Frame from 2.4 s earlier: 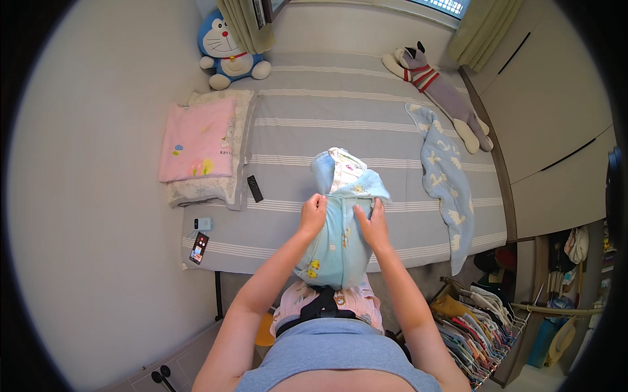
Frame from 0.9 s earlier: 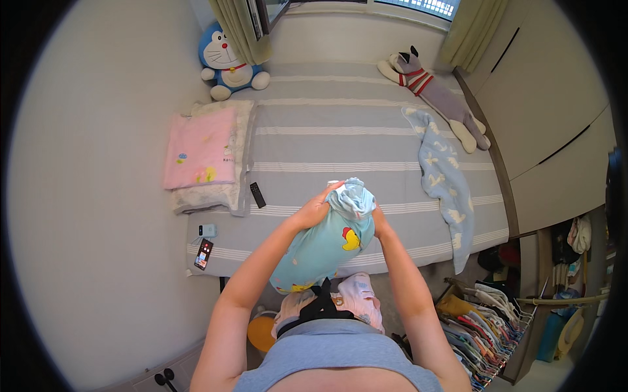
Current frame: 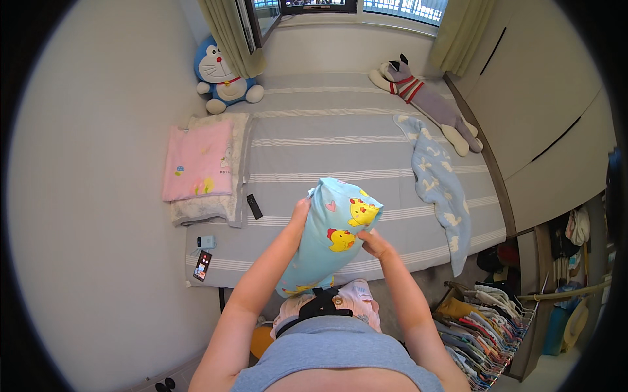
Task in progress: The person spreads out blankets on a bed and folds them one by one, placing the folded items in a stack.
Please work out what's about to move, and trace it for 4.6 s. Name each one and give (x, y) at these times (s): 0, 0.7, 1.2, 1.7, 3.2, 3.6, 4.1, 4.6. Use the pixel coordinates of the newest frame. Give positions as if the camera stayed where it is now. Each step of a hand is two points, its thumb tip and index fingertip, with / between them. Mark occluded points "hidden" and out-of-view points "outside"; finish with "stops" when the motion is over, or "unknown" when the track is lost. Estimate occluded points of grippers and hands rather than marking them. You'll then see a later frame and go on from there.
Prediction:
blue blanket with yellow chicks: (330, 233) (321, 229) (325, 223) (328, 218) (310, 213) (324, 215) (320, 223) (321, 230)
left hand: (314, 193)/(323, 199) (319, 234)/(309, 201) (294, 233)/(310, 217) (293, 204)/(287, 194) (285, 198)/(282, 193) (324, 230)/(300, 213) (303, 207)/(304, 200) (313, 239)/(330, 222)
right hand: (356, 233)/(349, 218) (357, 200)/(352, 196) (365, 204)/(355, 199) (356, 199)/(351, 198) (320, 225)/(322, 213) (333, 198)/(340, 194) (329, 245)/(327, 227) (330, 246)/(340, 239)

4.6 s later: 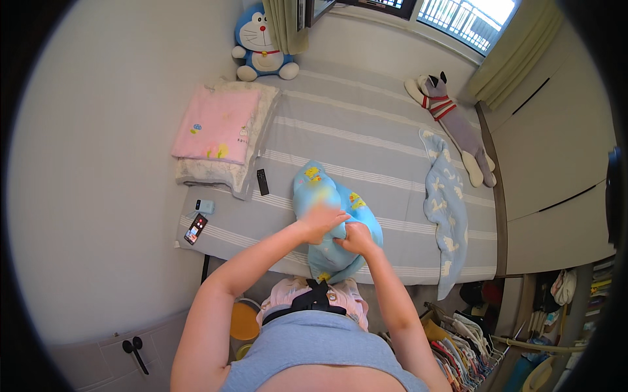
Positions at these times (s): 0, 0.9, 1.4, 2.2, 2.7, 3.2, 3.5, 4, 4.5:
blue blanket with yellow chicks: (334, 223) (319, 212) (320, 216) (313, 215) (315, 217) (321, 225) (331, 233) (340, 241) (343, 243)
left hand: (324, 230)/(345, 217) (327, 229)/(331, 219) (314, 221)/(307, 212) (320, 243)/(321, 234) (313, 256)/(316, 252) (330, 273)/(335, 268) (349, 288)/(346, 277) (366, 287)/(366, 263) (371, 274)/(369, 270)
right hand: (338, 241)/(349, 237) (342, 244)/(346, 230) (373, 219)/(358, 217) (353, 239)/(346, 235) (337, 247)/(340, 251) (347, 281)/(341, 267) (370, 273)/(364, 267) (387, 293)/(381, 292) (397, 283)/(390, 272)

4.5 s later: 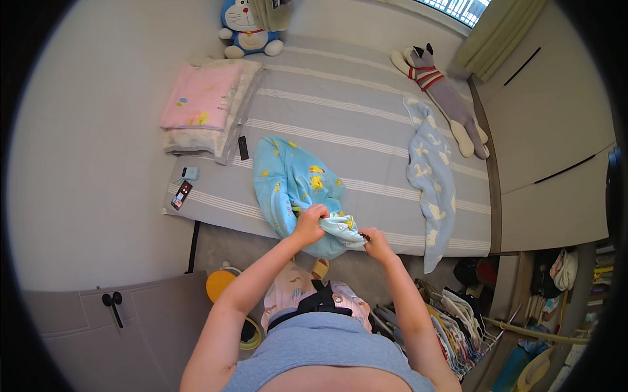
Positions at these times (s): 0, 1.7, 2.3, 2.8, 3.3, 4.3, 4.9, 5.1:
blue blanket with yellow chicks: (302, 192) (294, 197) (295, 204) (283, 186) (267, 185) (272, 179) (274, 184) (277, 182)
left hand: (328, 224)/(326, 219) (292, 236)/(297, 225) (275, 193)/(274, 189) (264, 193)/(277, 182) (274, 165)/(271, 153) (265, 146)/(257, 141) (271, 150)/(281, 162) (273, 151)/(284, 161)
right hand: (365, 242)/(356, 228) (300, 209)/(305, 216) (304, 232)/(311, 226) (294, 171)/(290, 172) (274, 172)/(274, 170) (293, 159)/(294, 156) (299, 168)/(297, 168) (309, 160)/(307, 161)

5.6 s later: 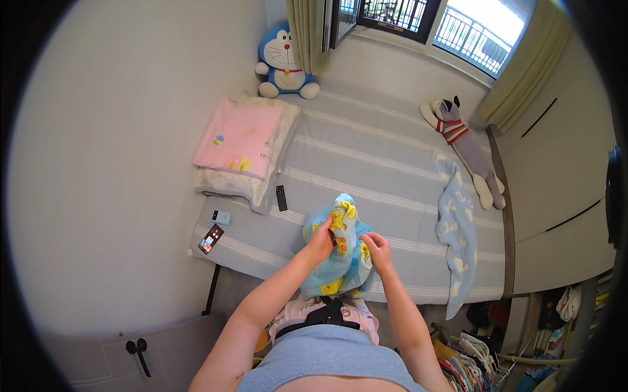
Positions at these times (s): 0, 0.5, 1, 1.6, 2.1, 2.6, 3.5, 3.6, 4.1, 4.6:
blue blanket with yellow chicks: (339, 249) (341, 248) (333, 238) (344, 238) (343, 233) (352, 235) (376, 216) (374, 226) (383, 179) (363, 228)
left hand: (331, 217)/(344, 217) (360, 237)/(343, 226) (286, 190)/(291, 182) (248, 176)/(248, 168) (277, 219)/(262, 219) (294, 203)/(287, 200) (294, 257)/(286, 260) (301, 256)/(292, 257) (276, 168)/(269, 164) (265, 265)/(269, 267)
right hand: (364, 240)/(365, 238) (352, 245)/(356, 243) (368, 252)/(371, 242) (436, 251)/(437, 246) (423, 282)/(431, 278) (432, 241)/(436, 240) (441, 278)/(443, 272) (435, 278)/(436, 273) (483, 244)/(489, 237) (432, 297)/(429, 288)

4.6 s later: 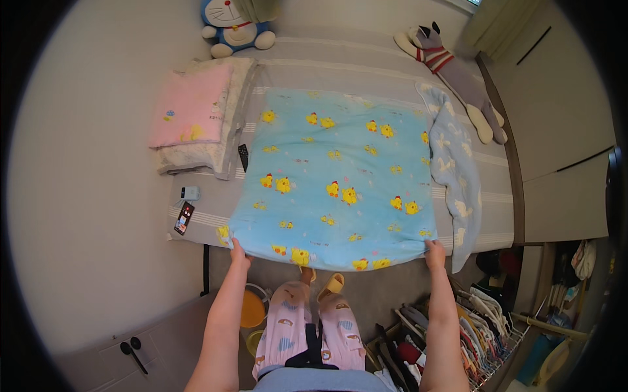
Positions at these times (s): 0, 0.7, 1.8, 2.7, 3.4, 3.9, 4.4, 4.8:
blue blanket with yellow chicks: (336, 176) (343, 183) (341, 196) (336, 168) (326, 165) (341, 142) (340, 219) (349, 127)
left hand: (233, 236)/(240, 237) (280, 229)/(279, 226) (226, 264)/(224, 264) (246, 162)/(249, 160) (244, 203)/(245, 207) (224, 159)/(223, 156) (241, 214)/(237, 214) (208, 128)/(209, 122)
right hand: (430, 251)/(426, 241) (390, 234)/(404, 230) (449, 277)/(442, 279) (439, 185)/(436, 185) (411, 198)/(405, 201) (451, 164)/(451, 162) (427, 222)/(431, 220) (483, 146)/(485, 139)

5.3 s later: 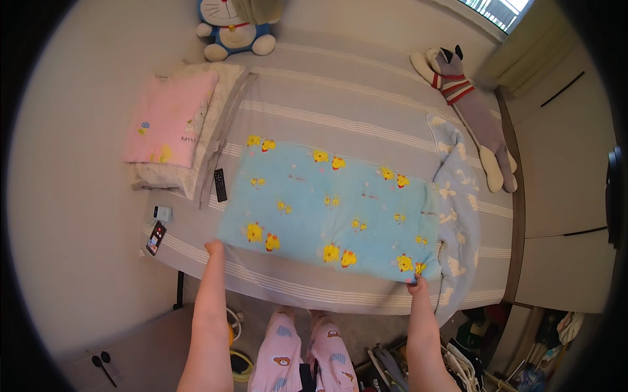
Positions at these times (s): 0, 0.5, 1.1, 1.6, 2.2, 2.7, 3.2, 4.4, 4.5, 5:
blue blanket with yellow chicks: (332, 208) (327, 206) (296, 201) (290, 198) (292, 200) (246, 178) (170, 111) (180, 120) stops
left hand: (215, 240)/(210, 238) (249, 242)/(249, 236) (244, 227)/(244, 228) (245, 219)/(242, 208) (258, 228)/(254, 220) (203, 186)/(203, 168) (129, 140)/(124, 124) (270, 257)/(278, 249) (287, 269)/(297, 263) (330, 269)/(338, 264)
right hand: (416, 270)/(416, 269) (414, 238)/(418, 235) (254, 256)/(252, 239) (324, 238)/(330, 229) (315, 241)/(327, 232) (247, 209)/(266, 200) (189, 151)/(201, 135) (322, 276)/(321, 271) (341, 286)/(340, 281) (388, 289)/(386, 285)

